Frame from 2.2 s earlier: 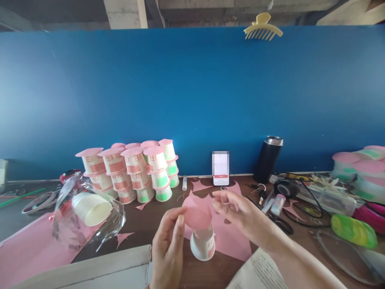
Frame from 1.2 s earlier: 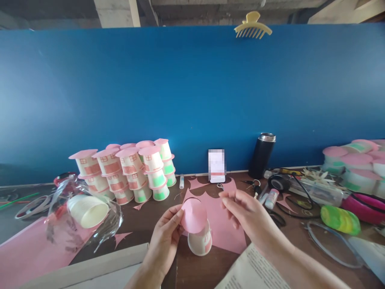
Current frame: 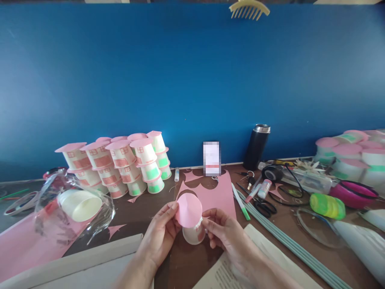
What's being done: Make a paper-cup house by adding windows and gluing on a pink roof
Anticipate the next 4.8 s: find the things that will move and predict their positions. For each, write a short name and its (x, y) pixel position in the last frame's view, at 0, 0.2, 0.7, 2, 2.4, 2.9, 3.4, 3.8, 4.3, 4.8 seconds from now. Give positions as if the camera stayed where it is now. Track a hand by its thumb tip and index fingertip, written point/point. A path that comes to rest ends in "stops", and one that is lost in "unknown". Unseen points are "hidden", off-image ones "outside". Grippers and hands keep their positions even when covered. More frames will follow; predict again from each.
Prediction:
pink paper cone roof: (188, 210) (188, 209) (189, 210) (191, 211) (190, 212) (191, 214) (191, 215) (192, 215) (191, 216) (189, 218)
white paper cup with drawn windows: (194, 233) (194, 234) (194, 234) (194, 236) (192, 236) (192, 237) (191, 238) (192, 238) (191, 241) (191, 241)
right hand: (202, 217)/(202, 218) (201, 218)/(202, 218) (201, 221)/(196, 210) (203, 219)/(196, 212) (202, 220)/(196, 212) (203, 220)/(196, 213) (204, 221)/(197, 215) (207, 221)/(200, 215) (199, 237)/(191, 208) (195, 241)/(188, 211)

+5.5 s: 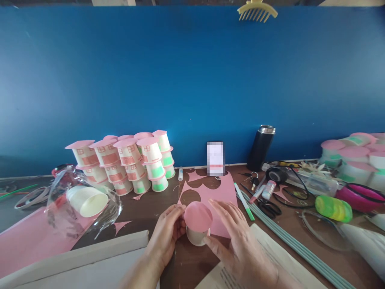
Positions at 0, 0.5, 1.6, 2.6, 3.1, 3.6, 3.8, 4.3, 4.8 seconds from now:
left hand: (187, 205)/(185, 212) (187, 201)/(185, 216) (190, 205)/(187, 216) (193, 213)/(195, 198) (194, 216)/(199, 202) (193, 216)/(199, 204) stops
right hand: (209, 235)/(209, 203) (219, 235)/(210, 217) (219, 236)/(213, 231) (210, 228)/(208, 200) (201, 225)/(199, 200) (201, 224)/(198, 203) stops

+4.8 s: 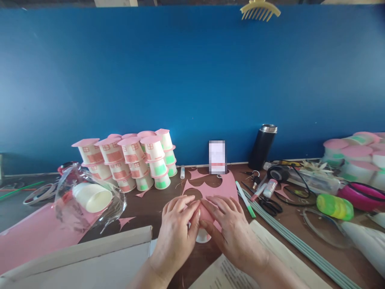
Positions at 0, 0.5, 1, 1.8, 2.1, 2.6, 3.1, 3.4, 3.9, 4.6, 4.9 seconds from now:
left hand: (197, 212)/(202, 203) (195, 213)/(201, 199) (195, 213)/(200, 198) (195, 213)/(200, 199) (186, 210)/(191, 190) (196, 214)/(198, 192) (197, 217)/(199, 193) (198, 217)/(198, 194) (195, 218)/(203, 202) (198, 219)/(198, 202) (197, 220)/(199, 203)
right hand: (204, 220)/(201, 200) (204, 220)/(201, 200) (204, 221)/(202, 201) (204, 220)/(202, 200) (216, 216)/(218, 188) (224, 208)/(227, 191) (220, 214)/(220, 194) (209, 227)/(208, 200) (207, 228)/(204, 203) (201, 227)/(201, 201) (201, 226)/(200, 202)

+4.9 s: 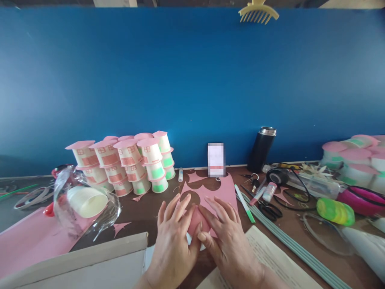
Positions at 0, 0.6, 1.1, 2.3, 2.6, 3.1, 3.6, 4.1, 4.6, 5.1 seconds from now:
pink paper cone roof: (198, 222) (197, 223) (198, 220) (186, 192) (189, 193) (203, 206) (202, 206) (205, 206) stops
white paper cup with drawn windows: (198, 243) (198, 243) (200, 241) (189, 206) (190, 209) (202, 224) (201, 225) (202, 228) (204, 231) (204, 231)
left hand: (195, 226)/(196, 208) (192, 227)/(196, 205) (196, 222)/(176, 188) (183, 205)/(193, 213) (183, 204)/(192, 214) (195, 219)/(206, 234) (196, 220)/(207, 236) (198, 222)/(208, 239) (201, 227)/(208, 245) (200, 225)/(209, 242)
right hand: (198, 233)/(198, 207) (198, 234)/(198, 207) (219, 226)/(224, 195) (224, 213)/(220, 202) (222, 214)/(218, 202) (217, 216)/(211, 198) (217, 220)/(209, 202) (219, 224)/(209, 203) (223, 233)/(207, 205) (223, 230)/(210, 202)

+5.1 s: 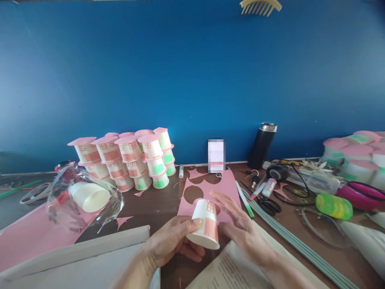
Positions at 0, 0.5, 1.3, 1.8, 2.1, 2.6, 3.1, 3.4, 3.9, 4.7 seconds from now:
pink paper cone roof: (206, 203) (207, 204) (204, 201) (203, 199) (201, 197) (199, 195) (200, 192) (197, 188) (196, 188) (207, 188)
white paper cup with drawn windows: (204, 224) (205, 225) (204, 219) (203, 218) (203, 215) (201, 212) (199, 211) (197, 206) (197, 206) (214, 204)
left hand: (201, 219)/(209, 235) (202, 220)/(208, 238) (200, 217)/(208, 229) (200, 216)/(208, 227) (200, 216)/(207, 220) (198, 214)/(205, 212) (189, 208)/(203, 220) (189, 204)/(200, 212) (199, 209)/(197, 210) (203, 217)/(203, 207)
right hand: (223, 223)/(210, 197) (224, 225)/(208, 203) (223, 221)/(212, 198) (225, 222)/(214, 197) (228, 221)/(216, 203) (226, 221)/(212, 204) (222, 216)/(216, 195) (223, 215)/(216, 197) (218, 205)/(210, 204) (221, 200)/(207, 204)

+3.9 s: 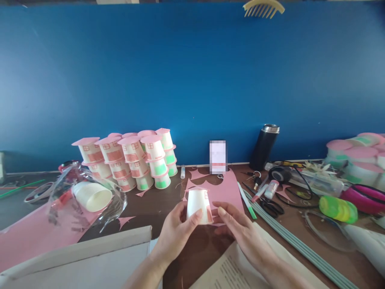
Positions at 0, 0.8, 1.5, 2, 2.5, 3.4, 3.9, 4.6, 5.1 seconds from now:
pink paper cone roof: (198, 189) (209, 189) (212, 188) (211, 209) (209, 216) (209, 209) (215, 206) stops
white paper cup with drawn windows: (199, 207) (216, 205) (214, 210) (214, 228) (213, 233) (209, 227) (214, 224) hidden hidden
left hand: (201, 209)/(199, 210) (205, 218)/(205, 208) (185, 203)/(186, 201) (180, 201)/(182, 196) (198, 220)/(208, 203) (194, 216)/(203, 205) (204, 214)/(206, 227) (206, 214)/(201, 224) (208, 214)/(202, 223)
right hand: (220, 206)/(212, 205) (223, 201)/(209, 205) (221, 212)/(211, 205) (214, 228)/(210, 205) (220, 231)/(211, 204) (210, 229)/(212, 213) (216, 219)/(220, 202) (213, 218)/(217, 203) (216, 220)/(215, 209)

